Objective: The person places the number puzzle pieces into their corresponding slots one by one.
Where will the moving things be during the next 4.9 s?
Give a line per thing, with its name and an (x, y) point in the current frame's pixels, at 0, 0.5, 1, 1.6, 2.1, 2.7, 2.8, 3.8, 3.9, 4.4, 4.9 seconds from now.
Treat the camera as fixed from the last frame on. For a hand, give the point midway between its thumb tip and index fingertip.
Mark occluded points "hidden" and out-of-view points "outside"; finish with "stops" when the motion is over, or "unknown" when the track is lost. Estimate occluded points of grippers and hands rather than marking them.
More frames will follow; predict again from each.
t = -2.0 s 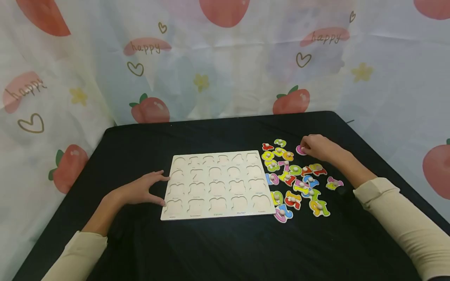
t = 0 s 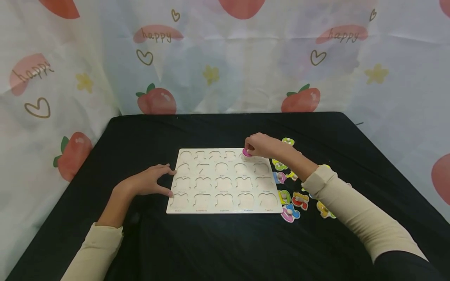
pink number 0 puzzle piece: (247, 152) (241, 154) (231, 154) (217, 155) (203, 156) (191, 156) (190, 156) (185, 155) stops
right hand: (255, 153) (249, 154) (240, 154) (226, 154) (212, 155) (199, 155) (198, 155) (193, 153) (193, 153) (193, 154) (203, 149)

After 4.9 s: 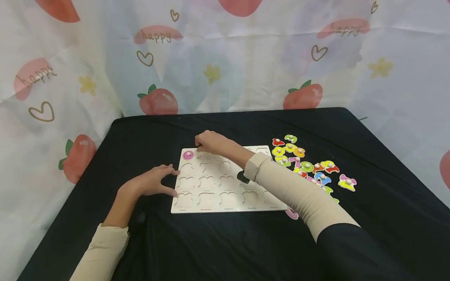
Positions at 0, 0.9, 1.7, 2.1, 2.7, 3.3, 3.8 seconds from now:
right hand: (206, 149) (245, 140) (283, 147) (297, 147) (310, 148) (316, 147) (329, 143)

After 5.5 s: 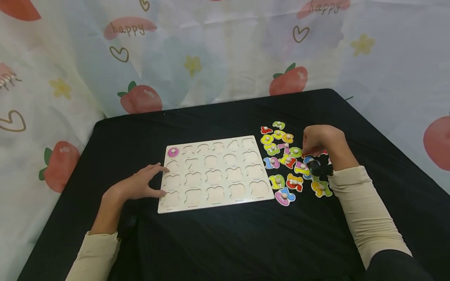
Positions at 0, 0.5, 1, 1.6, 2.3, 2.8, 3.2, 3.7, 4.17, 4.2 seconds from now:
orange number 1 puzzle piece: (308, 153) (307, 153) (292, 151) (273, 148) (253, 150) (233, 148) (218, 150) (203, 150) (196, 152) (195, 152)

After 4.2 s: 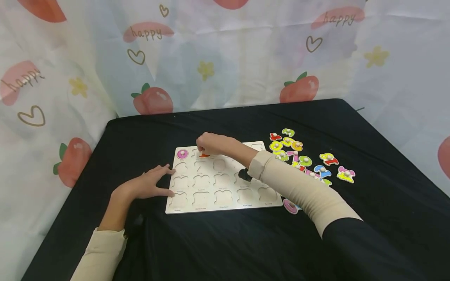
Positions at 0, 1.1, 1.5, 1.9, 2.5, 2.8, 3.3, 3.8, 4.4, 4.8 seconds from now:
right hand: (210, 151) (205, 151) (219, 145) (236, 145) (262, 146) (273, 144) (297, 137) (305, 139) (304, 142) (310, 140)

